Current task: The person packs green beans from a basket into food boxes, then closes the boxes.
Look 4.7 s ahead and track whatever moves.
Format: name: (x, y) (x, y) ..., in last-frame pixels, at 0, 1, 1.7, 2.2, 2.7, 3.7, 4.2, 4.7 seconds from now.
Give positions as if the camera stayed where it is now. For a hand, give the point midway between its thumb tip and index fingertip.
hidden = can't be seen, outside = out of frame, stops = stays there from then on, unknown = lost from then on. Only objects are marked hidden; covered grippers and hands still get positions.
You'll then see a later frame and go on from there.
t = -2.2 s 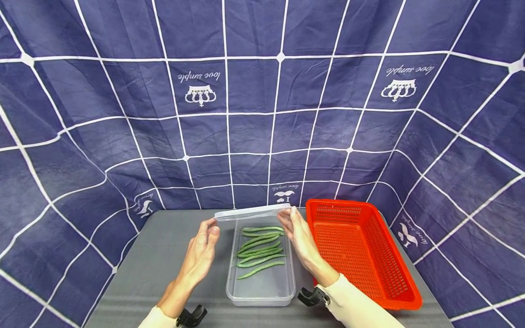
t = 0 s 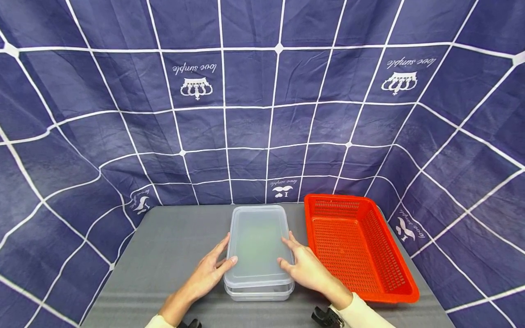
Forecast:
left hand: (228, 249) (230, 256) (230, 256) (235, 242) (244, 224) (246, 223) (245, 234) (248, 249)
right hand: (277, 253) (277, 263) (278, 263) (277, 243) (267, 220) (268, 220) (273, 232) (272, 251)

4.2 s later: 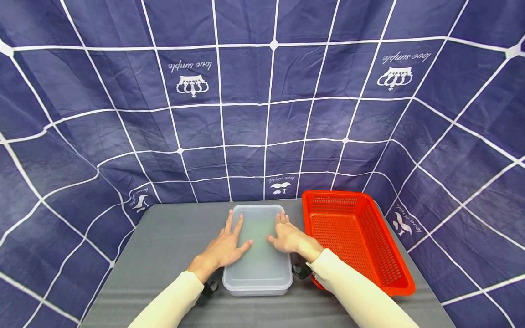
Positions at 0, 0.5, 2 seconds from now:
left hand: (243, 230) (246, 245) (246, 247)
right hand: (270, 228) (270, 246) (269, 251)

